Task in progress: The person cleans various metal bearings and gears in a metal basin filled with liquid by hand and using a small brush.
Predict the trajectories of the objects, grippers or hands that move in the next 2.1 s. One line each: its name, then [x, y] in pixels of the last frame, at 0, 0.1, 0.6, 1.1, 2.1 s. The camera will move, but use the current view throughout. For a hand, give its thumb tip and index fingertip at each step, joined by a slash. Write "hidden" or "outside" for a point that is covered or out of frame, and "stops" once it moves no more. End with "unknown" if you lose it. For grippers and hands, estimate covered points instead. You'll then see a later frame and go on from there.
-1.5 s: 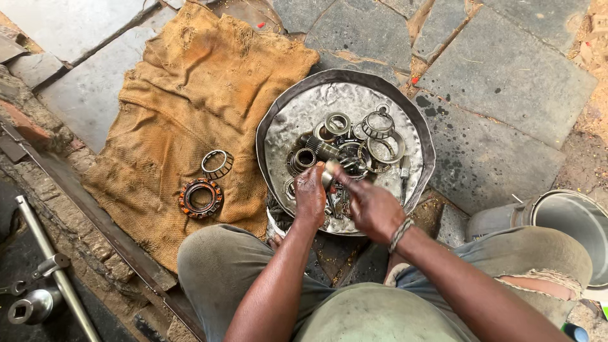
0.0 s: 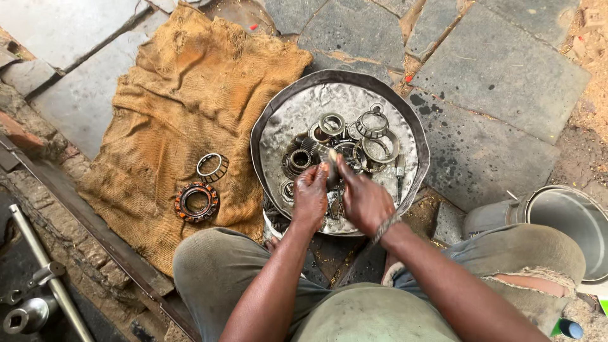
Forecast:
small cleaning brush: [333, 157] [332, 153] [331, 158] [335, 159] [339, 167]
left hand: [325, 169]/[333, 173] [325, 168]/[333, 173] [328, 173]/[333, 174] [316, 168]/[318, 171] [306, 162]/[313, 172]
right hand: [349, 188]/[342, 155] [348, 184]/[341, 153] [348, 191]/[339, 158] [351, 184]/[343, 165] [350, 197]/[344, 167]

